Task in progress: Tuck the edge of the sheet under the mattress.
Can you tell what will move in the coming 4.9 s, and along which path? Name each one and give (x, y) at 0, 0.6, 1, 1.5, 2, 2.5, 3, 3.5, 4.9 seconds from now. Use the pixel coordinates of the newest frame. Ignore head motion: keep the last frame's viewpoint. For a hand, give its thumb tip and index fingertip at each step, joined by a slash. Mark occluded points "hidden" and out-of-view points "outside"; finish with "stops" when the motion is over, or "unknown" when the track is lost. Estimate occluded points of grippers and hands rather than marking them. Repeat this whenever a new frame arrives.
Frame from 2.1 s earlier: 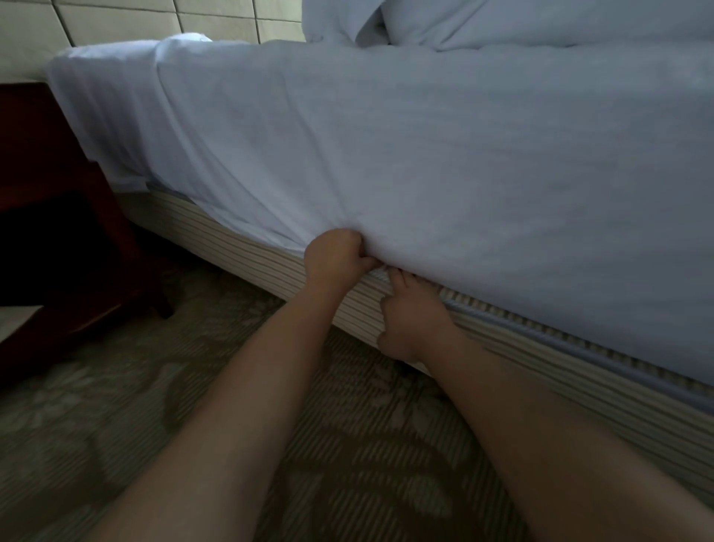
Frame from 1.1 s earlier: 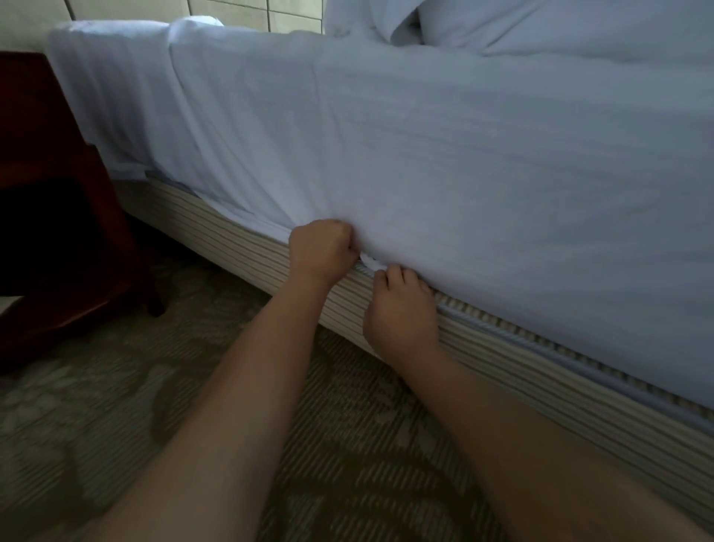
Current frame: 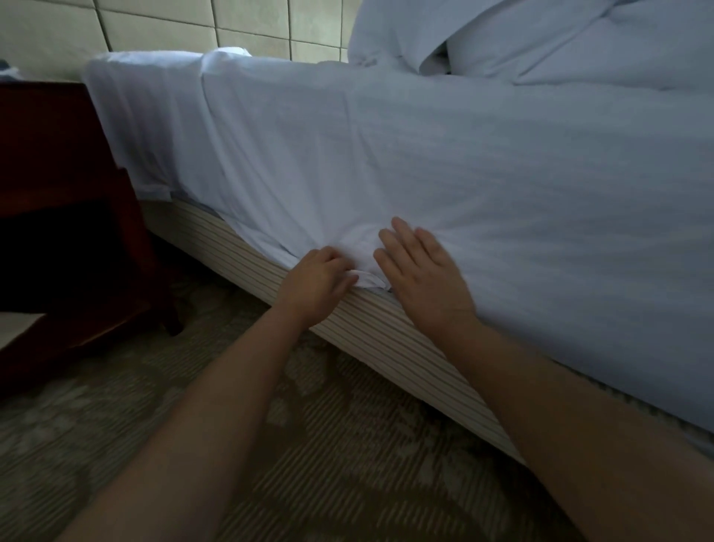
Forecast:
white bed sheet: (396, 179) (383, 171) (378, 170) (378, 164) (373, 163) (368, 162) (359, 158) (353, 157) (330, 152)
left hand: (353, 275)/(347, 273) (351, 255)/(332, 256) (313, 264)/(314, 266) (328, 249)/(329, 178) (326, 242)/(314, 181) (325, 257)/(310, 182) (315, 244)/(309, 186) (291, 231)/(287, 175) (265, 219)/(238, 158)
right hand: (392, 268)/(388, 247) (365, 252)/(362, 238) (373, 265)/(375, 232) (362, 256)/(355, 194) (356, 262)/(358, 197) (344, 255)/(355, 197) (340, 252)/(345, 190) (328, 243)/(333, 190) (281, 217)/(286, 171)

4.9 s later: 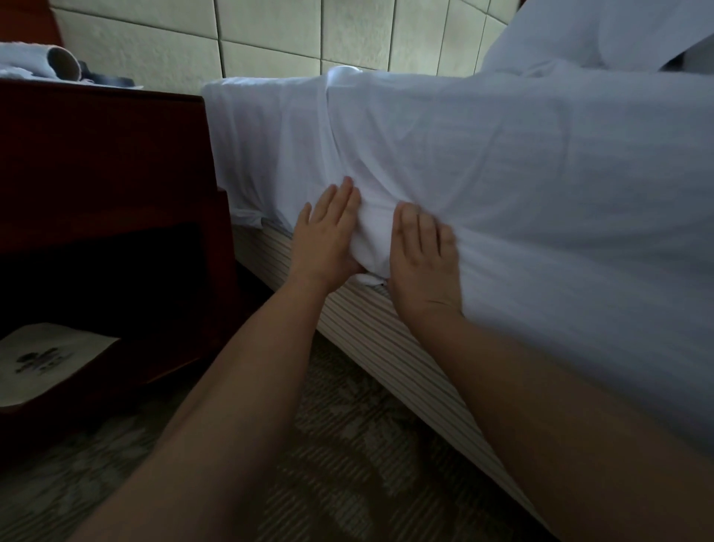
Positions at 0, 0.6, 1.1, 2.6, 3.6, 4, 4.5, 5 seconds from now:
white bed sheet: (474, 184) (478, 186) (479, 188) (478, 188) (482, 187) (531, 155) outside hidden
left hand: (373, 262)/(353, 186) (358, 268)/(314, 225) (328, 266)/(322, 228) (353, 274)/(358, 257) (352, 290)/(380, 265) (376, 236)/(416, 181) outside unknown
right hand: (396, 261)/(414, 206) (376, 273)/(398, 205) (374, 259)/(372, 209) (404, 283)/(391, 248) (416, 301)/(415, 298) (535, 275)/(522, 222) outside unknown

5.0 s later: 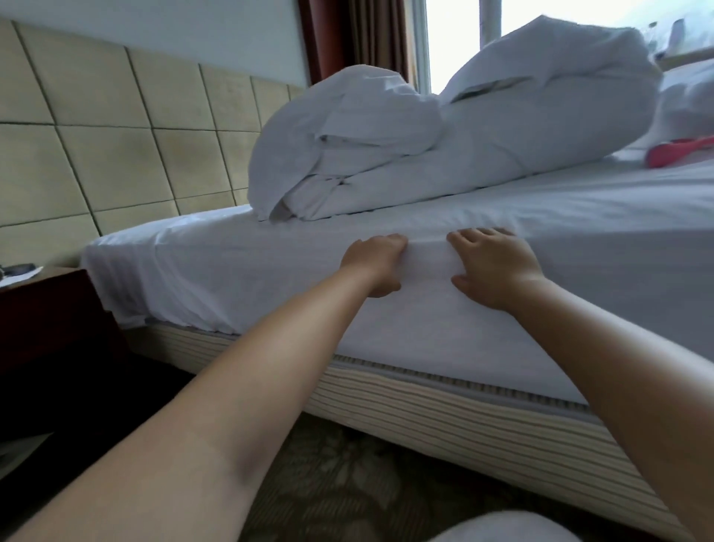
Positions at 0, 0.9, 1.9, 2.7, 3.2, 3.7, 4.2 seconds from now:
white bed sheet: (357, 263) (400, 289) (258, 279) (258, 262) (257, 256) (241, 237) (219, 231)
left hand: (397, 277)/(403, 234) (428, 298)/(433, 235) (254, 273)/(248, 240) (217, 258)/(231, 234) (214, 250)/(217, 237) (175, 258)/(188, 238) (157, 265)/(166, 240)
right hand: (449, 266)/(448, 232) (495, 293)/(519, 228) (281, 251)/(295, 249) (249, 239)/(257, 237) (236, 251)/(245, 251) (195, 242)/(203, 239) (170, 244)/(181, 241)

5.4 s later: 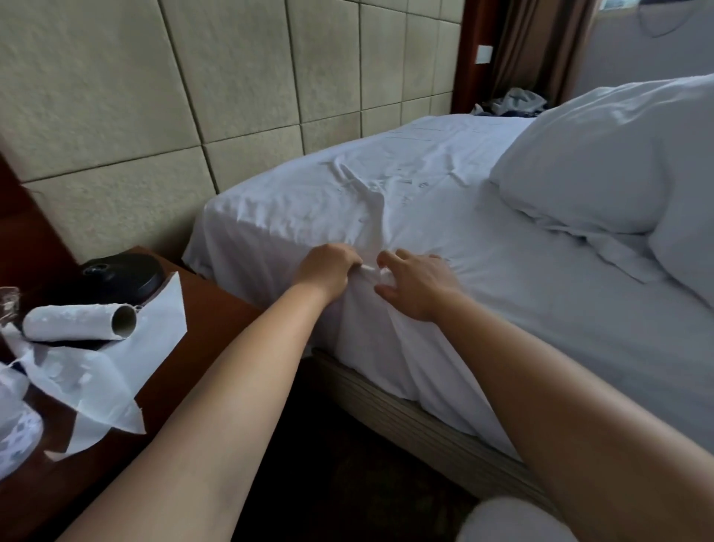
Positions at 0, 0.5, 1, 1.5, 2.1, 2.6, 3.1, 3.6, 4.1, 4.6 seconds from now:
white bed sheet: (446, 240) (450, 237) (440, 234) (436, 223) (423, 220) (419, 218) (403, 211) (403, 214) (388, 213) (382, 214)
left hand: (346, 261)/(360, 257) (334, 267)/(343, 249) (284, 260)/(287, 263) (300, 239)/(293, 257) (273, 241)/(270, 242) (267, 232)/(274, 243) (252, 228)/(248, 238) (230, 227)/(225, 234) (218, 213)/(211, 215) (208, 218)/(202, 224)
right hand: (375, 282)/(379, 262) (380, 274)/(373, 255) (369, 264)/(369, 256) (340, 251)/(345, 253) (334, 238)/(334, 227) (322, 235)/(324, 231) (301, 229)/(302, 227) (291, 221)/(291, 221) (278, 218)/(277, 213) (265, 213)/(265, 211)

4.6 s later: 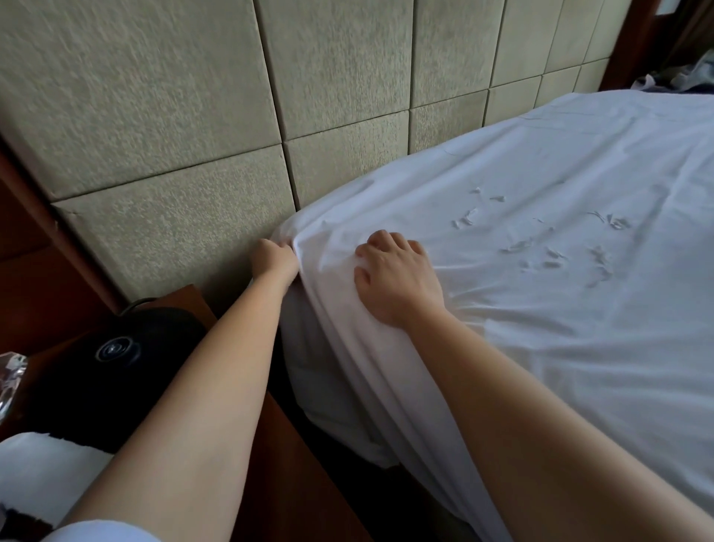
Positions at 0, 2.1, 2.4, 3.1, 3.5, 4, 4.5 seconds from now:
white bed sheet: (547, 274) (632, 301) (702, 352) (703, 414) (678, 413) (671, 401) (655, 405)
left hand: (282, 245)/(274, 249) (343, 319)/(335, 319) (431, 393)/(413, 379) (490, 522)/(491, 489) outside/(470, 503) outside outside
right hand: (360, 261)/(359, 251) (424, 339)/(407, 314) (555, 445)/(493, 377) outside outside outside outside

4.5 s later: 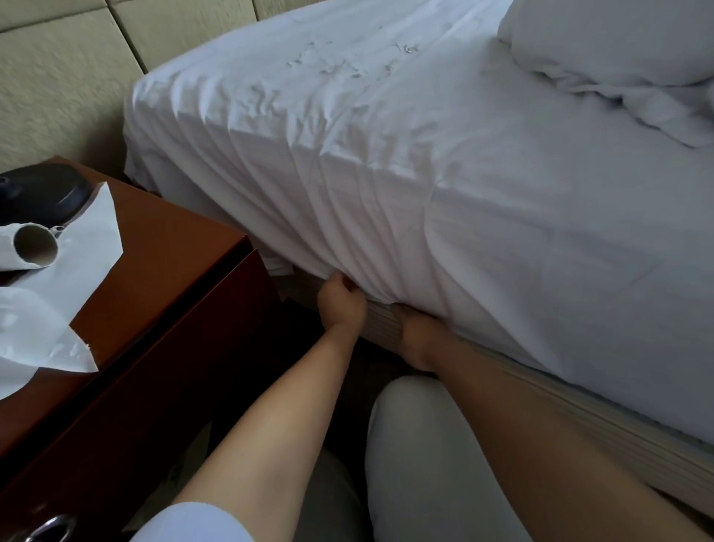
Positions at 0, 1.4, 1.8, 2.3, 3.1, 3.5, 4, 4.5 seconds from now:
white bed sheet: (424, 156) (411, 161) (410, 162) (411, 161) (412, 162) (413, 158) (437, 150) (451, 136)
left hand: (348, 291)/(352, 289) (299, 264)/(289, 247) (288, 246)/(297, 245) (278, 244)/(289, 247) (280, 238)/(288, 250) (315, 268)/(315, 258) (321, 225)/(323, 203) (363, 203)/(384, 155)
right hand: (394, 331)/(388, 303) (351, 309)/(338, 283) (358, 305)/(334, 282) (355, 306)/(337, 287) (356, 306)/(335, 282) (366, 300)/(345, 281) (395, 265)/(387, 250) (448, 189)/(439, 164)

